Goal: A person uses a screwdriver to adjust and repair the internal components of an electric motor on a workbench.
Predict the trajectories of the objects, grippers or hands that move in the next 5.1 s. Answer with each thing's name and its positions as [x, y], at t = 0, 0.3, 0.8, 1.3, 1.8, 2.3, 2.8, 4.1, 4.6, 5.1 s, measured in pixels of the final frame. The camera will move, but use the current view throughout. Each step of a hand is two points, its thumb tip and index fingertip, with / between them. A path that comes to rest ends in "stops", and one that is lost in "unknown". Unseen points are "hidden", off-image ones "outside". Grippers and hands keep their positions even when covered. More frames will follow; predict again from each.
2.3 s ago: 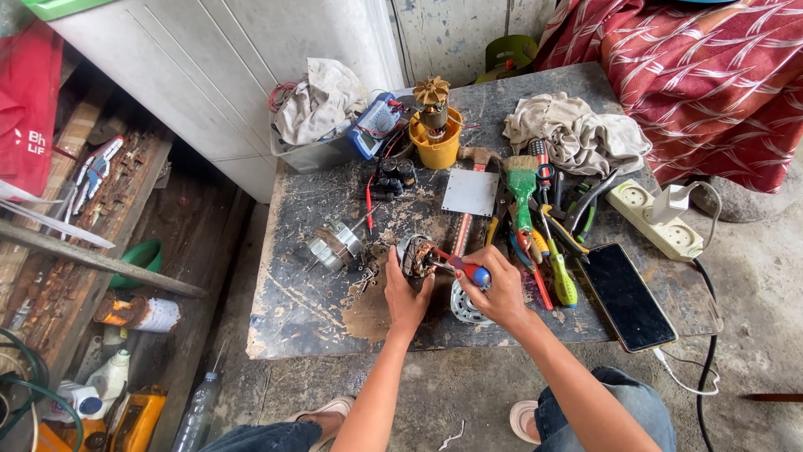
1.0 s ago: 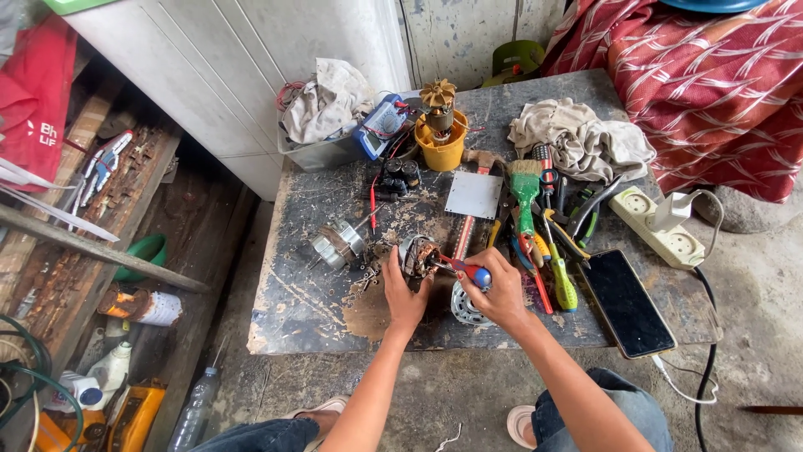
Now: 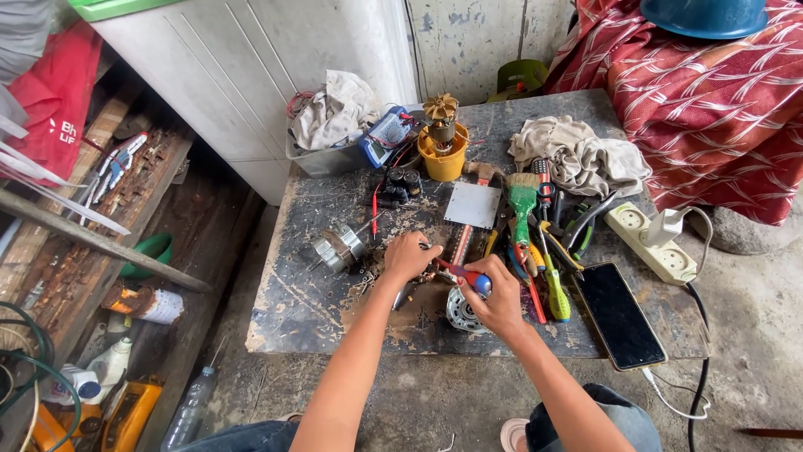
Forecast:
red and blue screwdriver: [465, 275] [469, 272] [472, 274] [472, 274] [475, 269] [477, 267] stops
right hand: [461, 279]/[467, 271] [467, 274]/[472, 267] [470, 273]/[473, 269] [469, 273]/[472, 268] [473, 269]/[477, 264] [478, 265]/[481, 259] stops

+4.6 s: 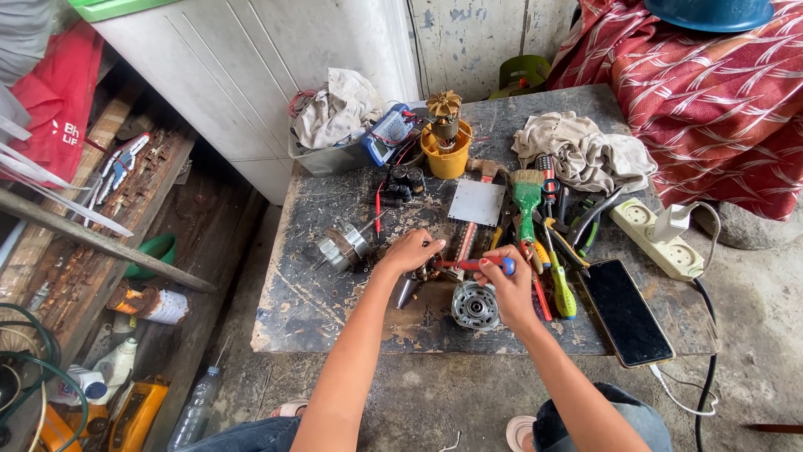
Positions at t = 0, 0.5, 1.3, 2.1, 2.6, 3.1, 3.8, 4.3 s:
right hand: [483, 260]/[485, 258] [487, 257]/[489, 254] [480, 263]/[484, 258] [480, 268]/[486, 263] [477, 274]/[482, 271] [472, 280]/[477, 272] [467, 273]/[474, 267] [477, 275]/[481, 271]

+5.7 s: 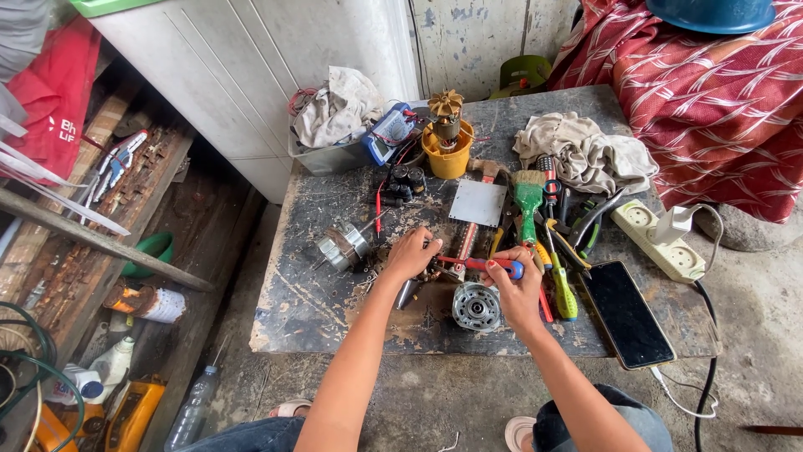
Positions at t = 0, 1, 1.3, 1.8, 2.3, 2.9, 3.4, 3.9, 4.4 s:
red and blue screwdriver: [488, 265] [483, 272] [481, 273] [480, 274] [480, 276] [482, 277] [484, 274] [478, 280] [477, 278]
right hand: [489, 262]/[494, 258] [482, 271]/[486, 269] [479, 272]/[484, 268] [481, 271]/[486, 268] [477, 276]/[483, 272] [480, 277]/[485, 273] [482, 274]/[487, 271] [476, 279]/[481, 277] [476, 279]/[481, 274]

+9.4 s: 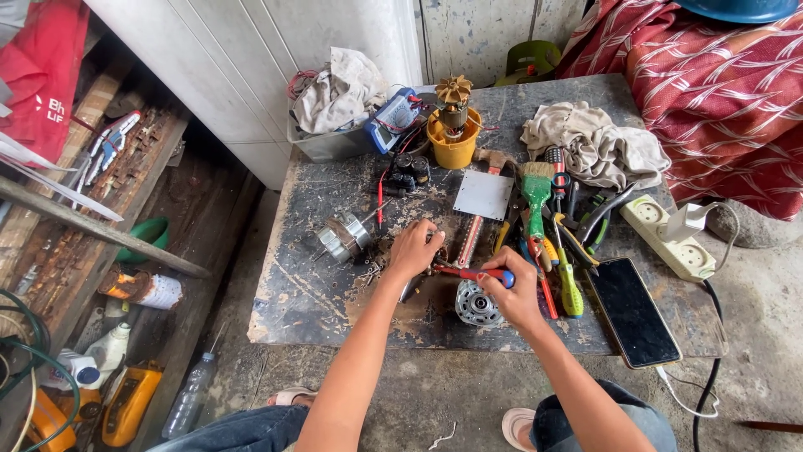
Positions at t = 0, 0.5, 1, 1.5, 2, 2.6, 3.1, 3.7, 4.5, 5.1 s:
red and blue screwdriver: [483, 274] [489, 269] [489, 270] [492, 265] [486, 271] [488, 268] stops

